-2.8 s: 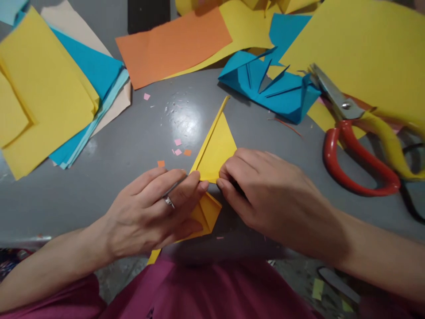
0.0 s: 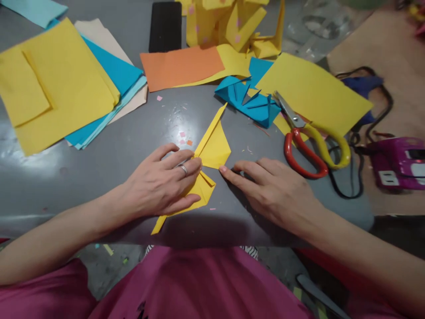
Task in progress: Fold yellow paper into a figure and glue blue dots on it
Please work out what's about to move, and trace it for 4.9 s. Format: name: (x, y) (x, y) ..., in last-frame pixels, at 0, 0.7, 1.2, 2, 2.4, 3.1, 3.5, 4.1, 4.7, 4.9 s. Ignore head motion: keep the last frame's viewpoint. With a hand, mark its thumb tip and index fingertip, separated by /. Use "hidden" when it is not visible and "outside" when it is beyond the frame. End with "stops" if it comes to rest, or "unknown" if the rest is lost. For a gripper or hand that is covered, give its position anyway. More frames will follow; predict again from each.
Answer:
folded yellow paper figure: (201, 167) (201, 164) (202, 161) (198, 161) (197, 161) (197, 160) (186, 138) (163, 138) (198, 154) (190, 151)
left hand: (201, 193)/(199, 168) (194, 183)/(200, 168) (194, 181)/(200, 171) (199, 145)/(201, 144) (204, 156)/(199, 151) (191, 151)/(199, 144) (179, 127)/(177, 106) (128, 98)/(164, 95) (126, 134)/(118, 111) (139, 129)/(137, 107)
right hand: (238, 178)/(220, 169) (220, 200)/(205, 187) (221, 173)/(209, 158) (219, 174)/(207, 156) (218, 174)/(206, 156) (220, 174)/(207, 157) (254, 142)/(248, 131) (205, 176)/(201, 172) (231, 154)/(226, 158) (226, 141)/(223, 148)

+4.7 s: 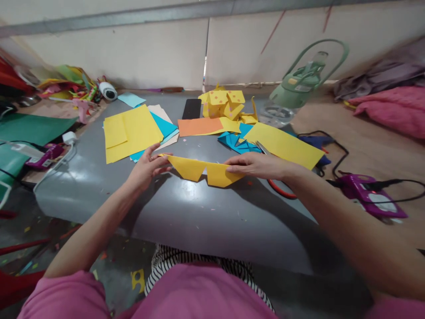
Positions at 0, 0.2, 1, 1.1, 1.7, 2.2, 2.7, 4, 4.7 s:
folded yellow paper figure: (205, 170) (201, 167) (208, 178) (201, 181) (196, 175) (196, 175) (197, 175) (205, 172) (202, 172)
left hand: (168, 154)/(165, 144) (177, 151)/(177, 142) (198, 179)/(204, 179) (193, 186)/(200, 186) (187, 218)/(201, 204) (187, 220)/(198, 201) (187, 220)/(200, 198) (196, 188)/(194, 188) (198, 188)/(192, 195)
right hand: (224, 170)/(223, 176) (222, 163)/(222, 170) (217, 200)/(210, 202) (210, 206)/(205, 208) (202, 204)/(203, 205) (197, 191)/(199, 195) (215, 194)/(211, 188) (213, 193)/(214, 195) (214, 192)/(215, 194)

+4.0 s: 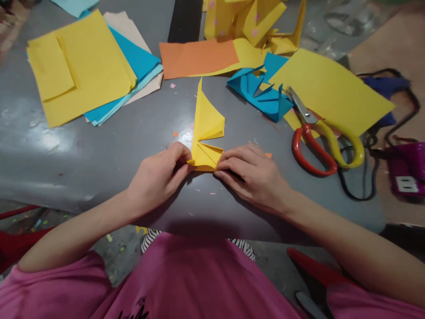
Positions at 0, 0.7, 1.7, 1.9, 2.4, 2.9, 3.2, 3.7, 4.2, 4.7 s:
folded yellow paper figure: (205, 139) (200, 140) (200, 135) (199, 132) (209, 138) (201, 134) (201, 137) (200, 137) (198, 135) (197, 135)
left hand: (191, 164)/(188, 164) (193, 165)/(185, 172) (185, 170)/(195, 162) (188, 166)/(198, 158) (237, 113)/(221, 122) (237, 112)/(229, 115) (233, 124)/(228, 124) (230, 125)/(226, 123) (236, 113)/(220, 120) (238, 112)/(228, 114)
right hand: (216, 170)/(216, 172) (217, 169)/(218, 171) (218, 166)/(216, 166) (218, 164)/(214, 156) (228, 139)/(230, 143) (231, 129)/(237, 132) (233, 127)/(240, 128) (232, 130)/(238, 134) (235, 122)/(237, 137) (230, 133)/(232, 136)

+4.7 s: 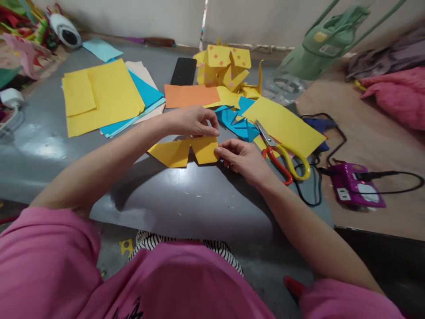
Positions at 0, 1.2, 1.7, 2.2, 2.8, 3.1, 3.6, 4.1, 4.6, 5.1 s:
left hand: (218, 134)/(212, 135) (215, 139)/(212, 141) (217, 134)/(209, 137) (221, 136)/(212, 138) (222, 139)/(221, 135) (217, 139)/(211, 141) (219, 145)/(213, 146) (215, 152)/(209, 146) (213, 153)/(204, 147) (213, 156)/(204, 150)
right hand: (212, 148)/(215, 151) (213, 147)/(216, 154) (213, 143)/(215, 152) (214, 144)/(217, 153) (211, 145)/(217, 155) (214, 140)/(219, 154) (215, 139)/(220, 148) (213, 149)/(217, 149) (215, 148)/(220, 148) (215, 154)/(215, 153)

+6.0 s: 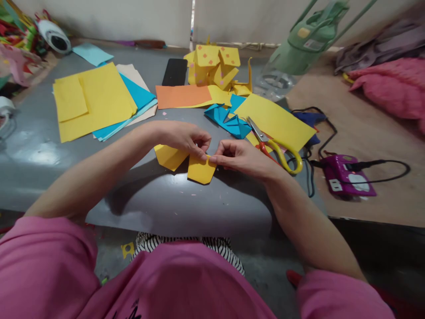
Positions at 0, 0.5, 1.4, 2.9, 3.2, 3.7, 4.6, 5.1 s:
folded yellow paper figure: (187, 160) (189, 153) (189, 151) (187, 149) (188, 149) (185, 144) (198, 118) (198, 115)
left hand: (206, 160)/(197, 154) (207, 147)/(196, 142) (218, 138)/(211, 141) (215, 138)/(210, 141) (216, 140)/(210, 142) (214, 133)/(210, 136) (179, 105)/(178, 110) (177, 105)/(177, 106)
right hand: (206, 158)/(219, 160) (208, 148)/(214, 153) (207, 147)/(218, 157) (209, 144)/(213, 156) (207, 150)/(214, 161) (212, 139)/(216, 149) (221, 127)/(225, 136) (232, 114)/(230, 119)

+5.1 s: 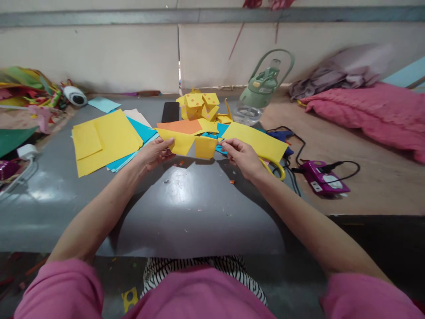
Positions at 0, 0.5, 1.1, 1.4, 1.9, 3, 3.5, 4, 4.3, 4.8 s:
folded yellow paper figure: (193, 144) (200, 166) (209, 180) (209, 179) (209, 177) (206, 182) (202, 184) (201, 181) stops
left hand: (175, 138)/(176, 138) (186, 176)/(191, 177) (201, 205)/(201, 199) (201, 195)/(204, 184) (198, 190)/(200, 190) (200, 202)/(199, 198) (196, 210)/(197, 200) (198, 207)/(201, 200) (209, 204)/(208, 203) (206, 207)/(209, 202)
right hand: (219, 141)/(218, 144) (216, 168)/(218, 142) (221, 197)/(213, 192) (222, 199)/(214, 198) (222, 198)/(213, 197) (216, 223)/(207, 206) (218, 207)/(207, 206) (215, 204)/(209, 203) (217, 205)/(212, 205) (216, 204)/(213, 206)

